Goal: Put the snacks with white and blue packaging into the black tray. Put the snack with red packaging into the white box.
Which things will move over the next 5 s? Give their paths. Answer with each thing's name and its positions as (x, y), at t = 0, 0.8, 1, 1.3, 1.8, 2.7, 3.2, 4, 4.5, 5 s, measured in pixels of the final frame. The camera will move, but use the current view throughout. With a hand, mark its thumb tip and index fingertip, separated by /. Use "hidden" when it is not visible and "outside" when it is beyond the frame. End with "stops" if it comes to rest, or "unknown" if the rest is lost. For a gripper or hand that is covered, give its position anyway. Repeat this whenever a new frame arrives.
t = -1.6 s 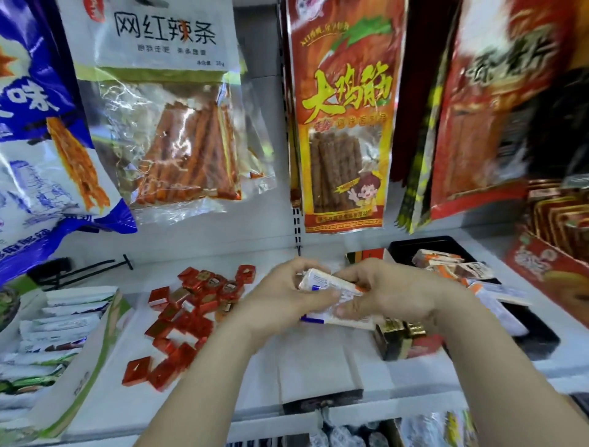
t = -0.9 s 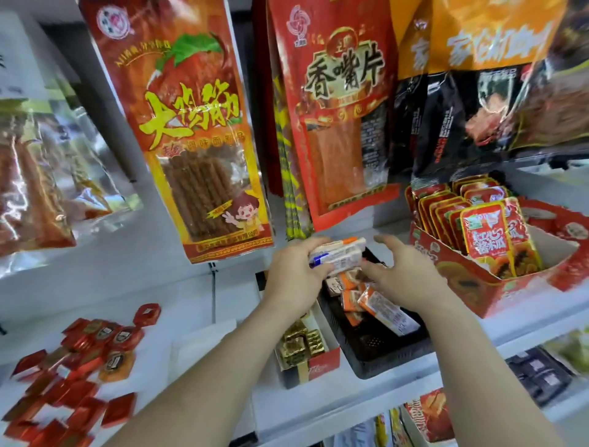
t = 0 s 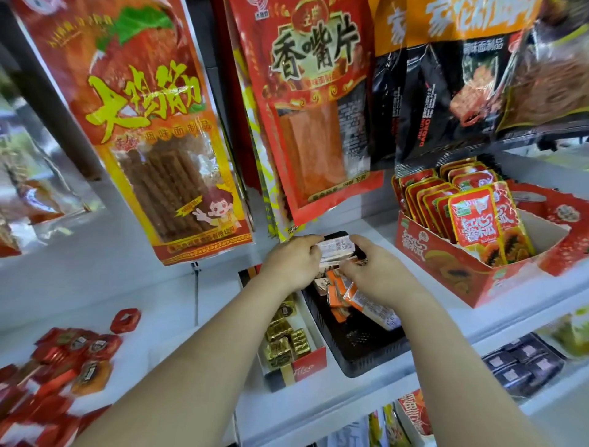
shallow white box: (173, 379) (173, 379) (168, 386) (158, 376) (123, 391) stops
red and black box of gold candies: (287, 334) (287, 334) (287, 334) (234, 316) (251, 321) stops
handful of red and orange candies: (99, 352) (99, 352) (99, 352) (99, 352) (99, 352) (92, 350) (106, 333) (248, 313) (245, 318) (255, 323)
left hand: (316, 241)/(323, 231) outside/(232, 364) (210, 426)/(219, 364) (191, 407)/(189, 370) (61, 393)/(84, 355) (109, 362)/(98, 345) (95, 343)/(90, 338) (249, 300)/(239, 281) (218, 320)/(235, 285) (35, 444)/(43, 398)
right hand: (342, 260)/(344, 236) (239, 406)/(230, 323) (254, 376)/(225, 328) (234, 385)/(202, 335) (92, 439)/(98, 374) (113, 323)/(108, 301) (122, 327)/(106, 322) (271, 339)/(243, 312) (246, 307)/(226, 283) outside/(44, 418)

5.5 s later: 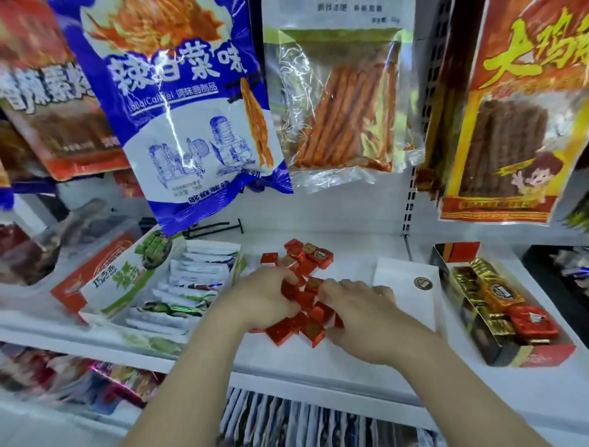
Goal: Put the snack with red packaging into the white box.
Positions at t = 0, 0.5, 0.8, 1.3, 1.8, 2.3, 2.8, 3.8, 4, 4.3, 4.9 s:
shallow white box: (408, 295) (408, 295) (408, 295) (408, 295) (408, 295) (408, 295) (408, 295) (408, 295) (408, 295) (414, 300) (404, 282)
small bunch of red wrapped candies: (311, 253) (307, 254) (298, 252) (304, 264) (309, 248) (329, 253) (457, 271) (478, 262) (468, 257) (485, 268) (485, 268)
left hand: (299, 303)/(303, 283) (299, 259)/(304, 240) (290, 243)/(292, 228) (299, 264)/(301, 247) (317, 257)/(318, 228) (331, 261)/(338, 239) (464, 269)/(457, 275) (478, 261)/(496, 241) (444, 255)/(465, 239) (333, 275)/(351, 264) (299, 288)/(304, 278)
right hand: (324, 318)/(318, 291) (313, 269)/(292, 238) (312, 269)/(289, 246) (314, 280)/(301, 269) (317, 264)/(313, 252) (335, 269)/(342, 239) (478, 279)/(471, 249) (493, 270)/(479, 243) (482, 257)/(465, 238) (368, 326)/(357, 277) (345, 315)/(327, 295)

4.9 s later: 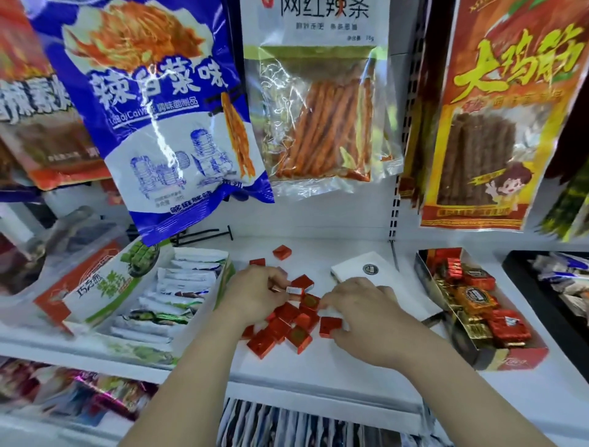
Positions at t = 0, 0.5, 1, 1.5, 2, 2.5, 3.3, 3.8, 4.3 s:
shallow white box: (387, 288) (384, 297) (384, 297) (384, 297) (384, 297) (362, 296) (380, 325) (369, 299) (369, 299)
handful of red square candies: (265, 336) (266, 330) (256, 315) (248, 322) (287, 330) (309, 291) (389, 296) (380, 294) (371, 292)
handful of red square candies: (315, 332) (297, 333) (298, 331) (298, 339) (312, 328) (370, 299) (404, 316) (376, 343) (376, 343)
handful of red square candies: hidden (284, 292) (284, 292) (284, 292) (284, 292) (284, 292) (284, 292) (284, 292) (290, 314)
left hand: (286, 295)/(291, 284) (280, 361)/(281, 309) (259, 330)/(274, 312) (255, 338)/(264, 323) (300, 336)/(293, 324) (329, 296)/(319, 291) (400, 302)/(402, 283) (286, 304)/(294, 271) (295, 336)/(293, 298)
right hand: (330, 321)/(313, 301) (281, 348)/(279, 298) (287, 341)/(285, 297) (296, 353)/(288, 325) (306, 344)/(304, 327) (358, 300)/(360, 287) (412, 302)/(396, 280) (323, 347)/(320, 284) (332, 341)/(333, 304)

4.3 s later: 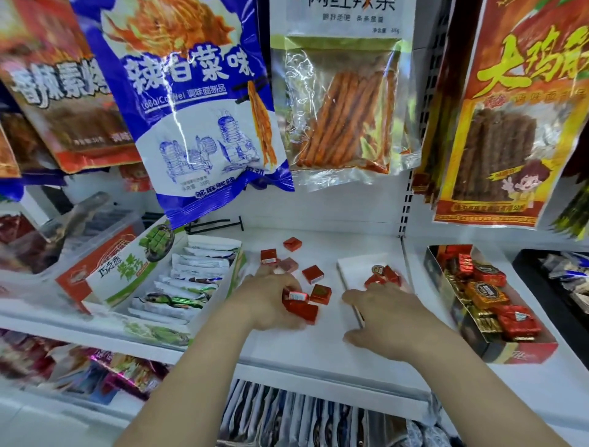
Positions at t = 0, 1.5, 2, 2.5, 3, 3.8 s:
shallow white box: (375, 288) (375, 288) (390, 315) (380, 301) (384, 311) (387, 310)
handful of red square candies: (302, 302) (298, 276) (390, 278) (385, 300) stops
left hand: (306, 324)/(304, 288) (302, 290)/(296, 277) (392, 290)/(382, 269) (333, 281)/(343, 274) (329, 297)/(338, 281) (276, 315)/(290, 284)
right hand: (343, 330)/(343, 295) (322, 327)/(321, 313) (390, 307)/(391, 296) (365, 327)/(375, 280) (362, 314)/(378, 274) (319, 291)/(302, 280)

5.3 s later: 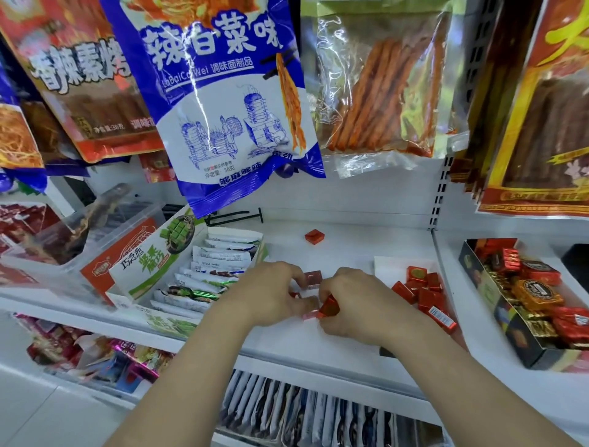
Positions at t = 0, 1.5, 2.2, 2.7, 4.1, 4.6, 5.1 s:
shallow white box: (416, 304) (416, 304) (416, 304) (416, 304) (416, 304) (422, 311) (399, 289)
few red square candies: (318, 306) (424, 306) (418, 302) stops
dark red square candy: (313, 277) (313, 277) (327, 277) (396, 266) hidden hidden hidden
red square candy: (315, 237) (315, 237) (315, 237) (315, 237) (405, 279) hidden hidden
left hand: (321, 304)/(312, 286) (399, 315)/(419, 281) (329, 286)/(341, 253) (394, 271)/(395, 250) (411, 288)/(424, 271) (441, 371)/(430, 269) (417, 327)/(405, 258)
right hand: (323, 316)/(327, 308) (414, 266)/(408, 245) (412, 330)/(409, 283) (416, 367)/(394, 256) (414, 285)/(409, 273) (420, 332)/(414, 293) (414, 312)/(410, 271)

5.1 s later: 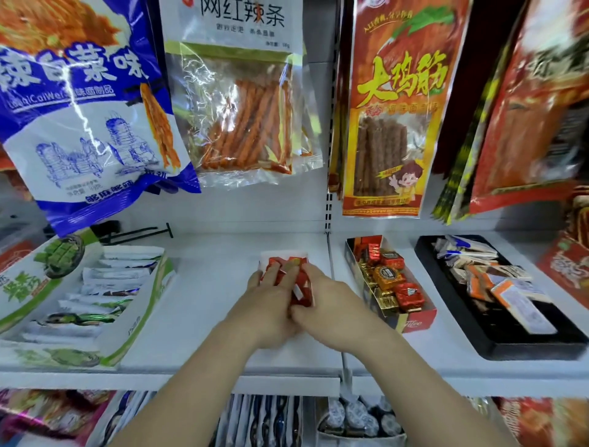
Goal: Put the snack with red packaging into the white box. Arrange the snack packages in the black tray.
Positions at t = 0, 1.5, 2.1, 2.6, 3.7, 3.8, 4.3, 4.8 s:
red and black box of gold candies: (389, 282) (370, 286) (382, 285) stops
black tray: (497, 295) (497, 295) (497, 295) (470, 298) (475, 304) stops
orange and white snack bar: (523, 307) (523, 307) (523, 307) (486, 311) (497, 327) (494, 329) stops
orange and white snack bar: (520, 288) (520, 288) (520, 288) (520, 288) (520, 288) (520, 288) (498, 287) (495, 277)
left hand: (305, 316)/(296, 259) (387, 326)/(367, 269) (523, 363)/(511, 323) (495, 349)/(470, 329) (467, 314)/(471, 309) (453, 306)/(465, 306) (480, 322)/(481, 328) (461, 277)/(473, 253)
right hand: (293, 303)/(293, 269) (390, 298)/(391, 279) (537, 310)/(535, 288) (488, 320)/(516, 323) (513, 318)/(514, 315) (508, 318)/(506, 317) (498, 300)/(505, 302) (496, 273)/(486, 286)

